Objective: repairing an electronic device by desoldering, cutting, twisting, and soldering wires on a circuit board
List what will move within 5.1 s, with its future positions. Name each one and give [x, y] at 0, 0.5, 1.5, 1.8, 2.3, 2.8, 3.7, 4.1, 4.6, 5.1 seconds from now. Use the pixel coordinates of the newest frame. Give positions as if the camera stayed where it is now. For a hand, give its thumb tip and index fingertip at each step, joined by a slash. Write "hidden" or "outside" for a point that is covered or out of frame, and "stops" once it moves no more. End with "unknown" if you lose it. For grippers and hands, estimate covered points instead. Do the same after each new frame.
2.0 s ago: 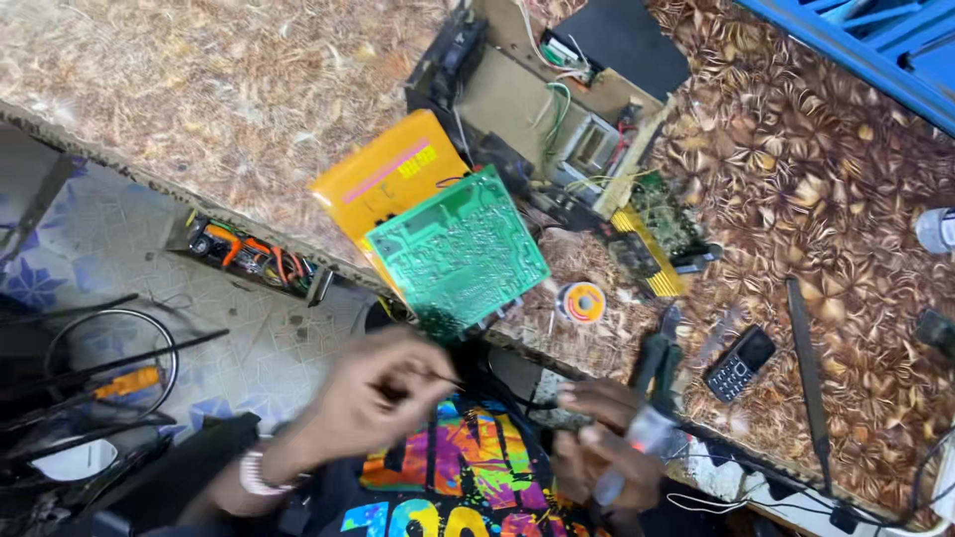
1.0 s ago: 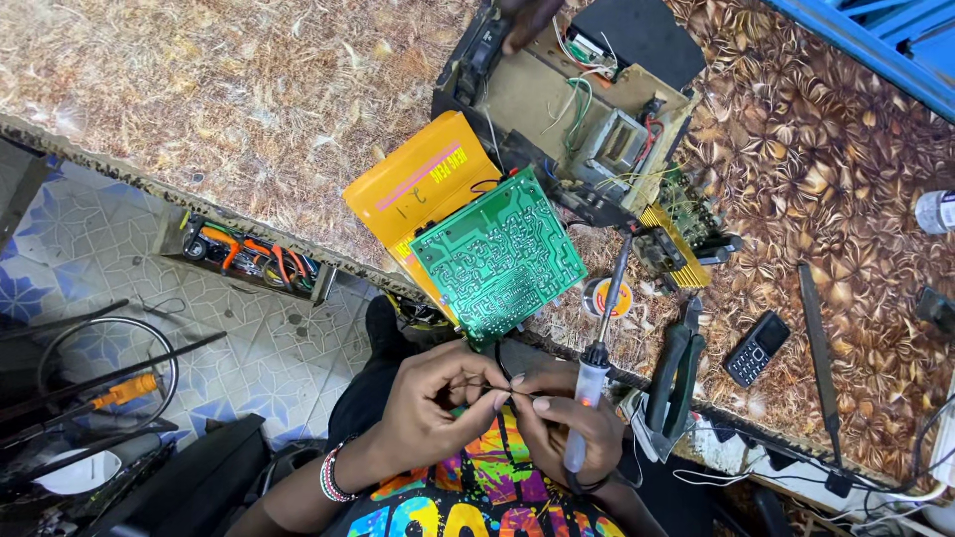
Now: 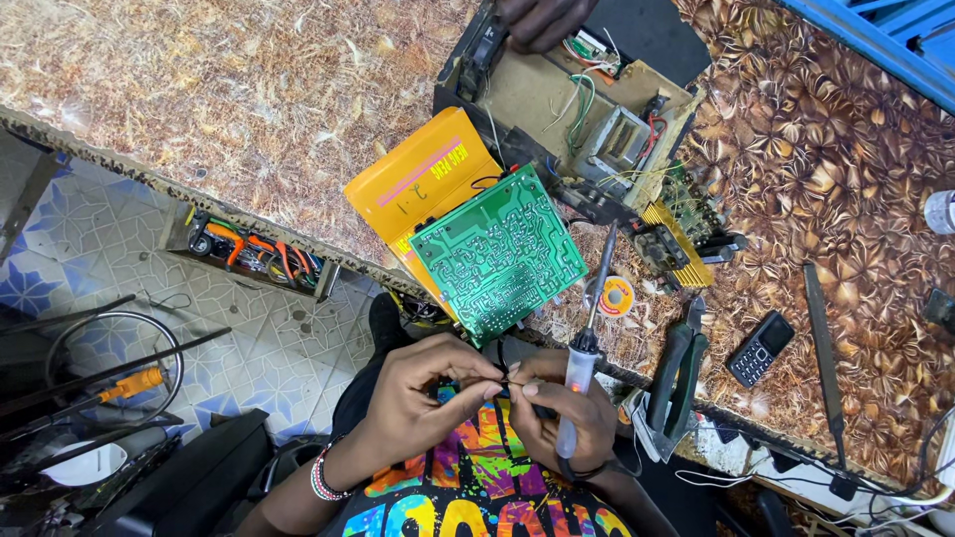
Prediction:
soldering iron with translucent handle: [583, 345] [565, 341] [627, 297] [653, 269] [642, 263] [659, 262] [708, 320] [710, 311] [722, 340] [659, 281]
green circuit board: [498, 254] [498, 254] [498, 254] [498, 254] [514, 253] [570, 245] [533, 278] [511, 281] [481, 285] [449, 309]
short thin dark wire: [501, 382] [492, 384] hidden hidden hidden [499, 310] hidden hidden hidden hidden
left hand: [496, 384]/[499, 372] [487, 385]/[486, 379] [436, 311]/[436, 302] [439, 308]/[439, 301] [448, 312]/[447, 303] [496, 326]/[496, 313] [396, 293]/[395, 282] [421, 320]/[417, 306] [390, 289]/[426, 256] [387, 301]/[413, 275]
right hand: [510, 391]/[529, 388] [504, 394]/[514, 385] [595, 362]/[605, 324] [539, 314]/[591, 283] [484, 346]/[584, 276] [561, 350]/[635, 273] [506, 357]/[639, 330] [516, 427]/[628, 330] [523, 405]/[623, 392] [536, 376]/[557, 349]

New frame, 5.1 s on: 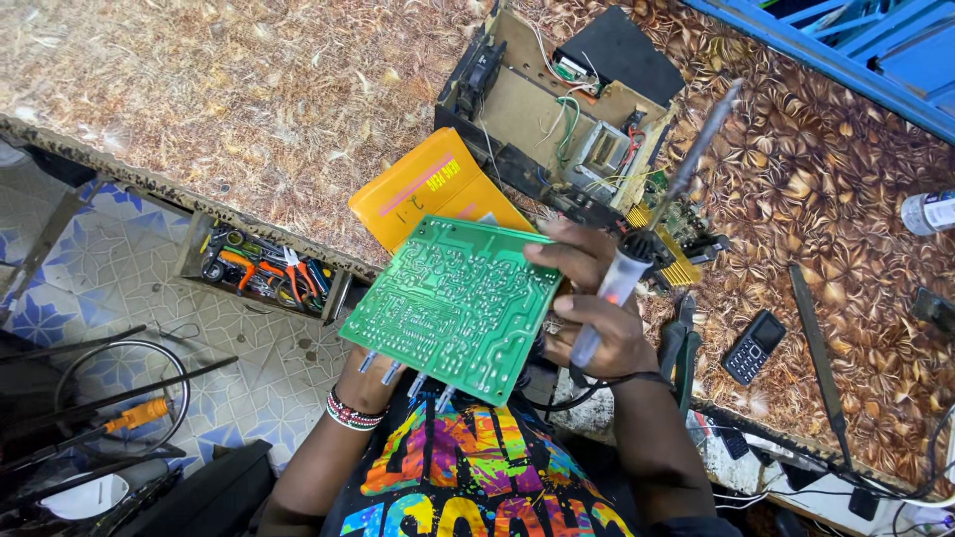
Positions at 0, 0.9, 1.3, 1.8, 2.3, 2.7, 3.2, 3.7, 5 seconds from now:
soldering iron with translucent handle: [637, 249] [610, 263] [564, 291] [563, 285] [559, 280] [539, 305] [535, 274] [546, 260] [547, 269]
green circuit board: [452, 306] [476, 226] [471, 220] [467, 223] [475, 222] [475, 222] [475, 222] [474, 216] [465, 218]
short thin dark wire: hidden hidden hidden [418, 303] [452, 326] [445, 343] [426, 298] [438, 291] [437, 292]
left hand: [393, 305]/[419, 280] [363, 316]/[368, 309] [384, 259]/[392, 254] [414, 301]/[408, 295] [449, 331]/[441, 316] [444, 350]/[445, 334] [411, 308]/[413, 298] [422, 300]/[429, 291] [431, 298]/[425, 290]
right hand: [533, 346]/[550, 315] [492, 279]/[530, 284] [477, 307]/[508, 313] [481, 306]/[501, 310] [468, 348]/[495, 330] [459, 355]/[481, 366] [451, 320]/[476, 310] [473, 302]/[496, 297] [475, 310]/[495, 308]

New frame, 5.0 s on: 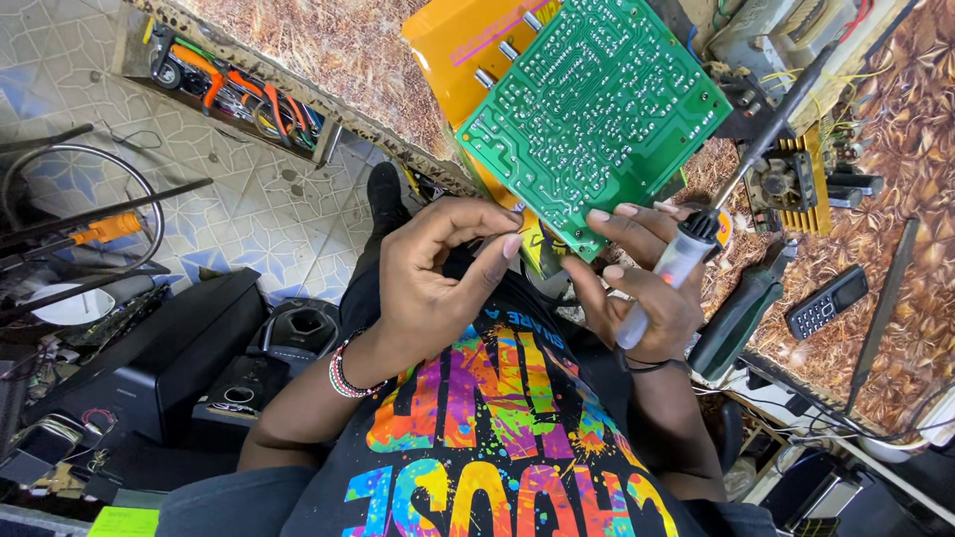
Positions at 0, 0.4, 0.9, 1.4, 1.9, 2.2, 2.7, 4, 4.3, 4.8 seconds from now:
soldering iron with translucent handle: [700, 228] [706, 233] [684, 270] [670, 271] [755, 302] [684, 338] [651, 328] [656, 316] stops
short thin dark wire: [525, 231] [536, 243] [538, 279] [534, 278] [533, 227] stops
left hand: [515, 239]/[507, 224] [521, 242]/[519, 223] [522, 281]/[522, 243] [525, 282]/[528, 264] [530, 229]/[523, 223] [522, 224]/[519, 220] stops
right hand: [565, 255]/[604, 267] [560, 280]/[601, 292] [540, 290]/[565, 326] [535, 302]/[559, 329] [749, 465]/[785, 345] [741, 422]/[746, 360] [700, 384]/[688, 343] [721, 384]/[701, 330] [717, 362]/[699, 325] [705, 375]/[699, 330]

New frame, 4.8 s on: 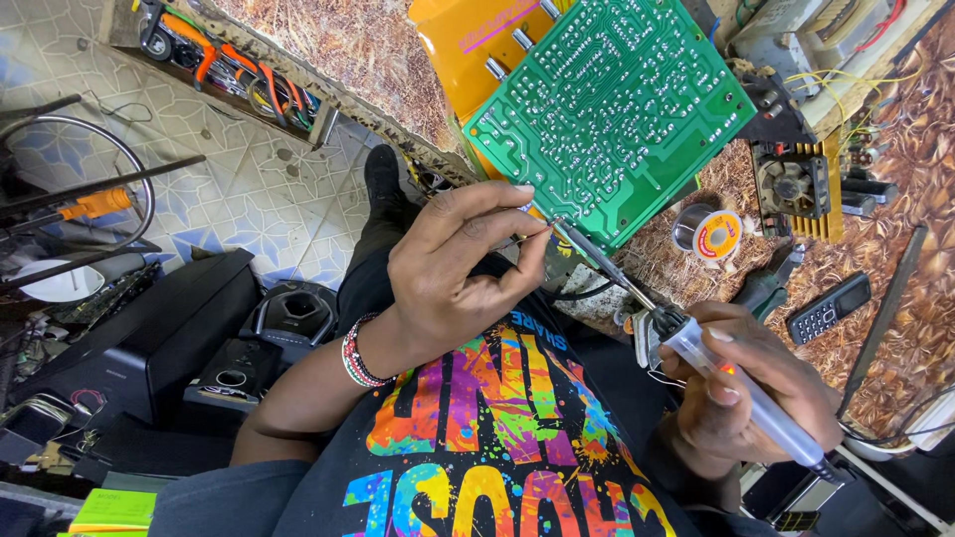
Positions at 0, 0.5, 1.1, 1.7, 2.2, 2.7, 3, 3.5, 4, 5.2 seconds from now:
soldering iron with translucent handle: [671, 322] [681, 329] [671, 324] [670, 323] [685, 330] [689, 331] [695, 333] [693, 331] [701, 332] [703, 331]
right hand: [727, 389]/[718, 340] [738, 407]/[723, 346] [724, 390]/[712, 341] [731, 381]/[718, 337] [745, 404]/[725, 343] [755, 408]/[736, 350] [757, 405]/[743, 347] [761, 409]/[746, 349] [765, 412]/[749, 353] [771, 411]/[753, 349]

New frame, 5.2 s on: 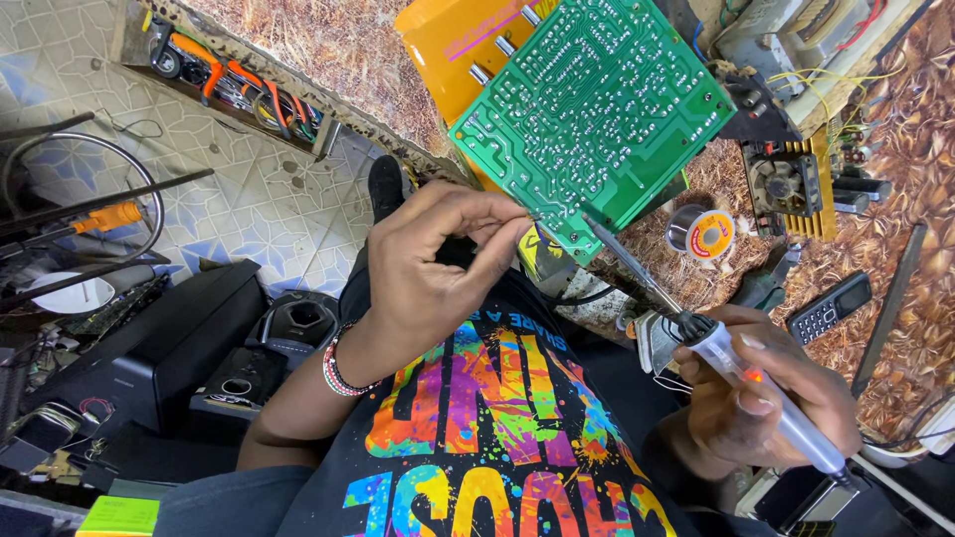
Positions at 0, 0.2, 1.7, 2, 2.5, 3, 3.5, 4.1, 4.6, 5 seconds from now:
soldering iron with translucent handle: [695, 330] [683, 318] [674, 312] [682, 299] [691, 288] [719, 299] [705, 297] [754, 316] outside outside
short thin dark wire: [537, 218] [537, 219] [547, 214] [547, 214] [549, 214] [550, 214] [550, 213] [544, 216] [513, 218] [447, 246]
left hand: [526, 223]/[520, 213] [523, 222]/[517, 215] [528, 211]/[538, 192] [529, 213]/[540, 193] [531, 211]/[543, 191] [533, 213]/[543, 193] [533, 213]/[543, 192] [531, 221]/[534, 203] [495, 246]/[493, 229] [433, 247]/[426, 250]
right hand: [762, 406]/[746, 346] [762, 384]/[737, 326] [731, 372]/[726, 328] [752, 343]/[749, 305] [767, 318]/[751, 290] [800, 336]/[786, 306] [781, 334]/[767, 304] [834, 367]/[819, 330] outside outside

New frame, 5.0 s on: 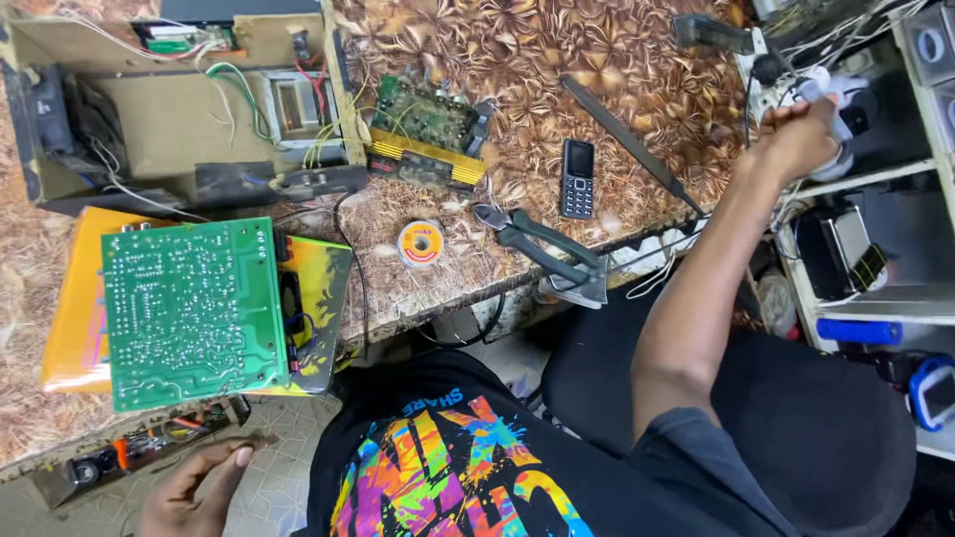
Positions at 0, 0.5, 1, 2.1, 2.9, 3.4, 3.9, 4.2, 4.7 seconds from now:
soldering iron with translucent handle: [783, 82] [752, 53] hidden hidden hidden hidden hidden hidden hidden
dark green-handled cutting pliers: [540, 246] [540, 246] [517, 238] [297, 469] [294, 485] [292, 486] [292, 486] [290, 486] [312, 464]
short thin dark wire: [266, 439] [229, 463] hidden outside [208, 530] [207, 529] [205, 532] [205, 535] outside
left hand: [250, 453]/[253, 456] [217, 485]/[227, 476] [207, 534]/[224, 529] outside outside outside outside outside outside
right hand: [826, 97]/[813, 101] [778, 70]/[743, 70] [524, 280]/[524, 250] [277, 521]/[288, 506] outside/[292, 521] outside/[298, 518] [271, 535]/[289, 520] [261, 531]/[280, 514] [304, 495]/[322, 479]

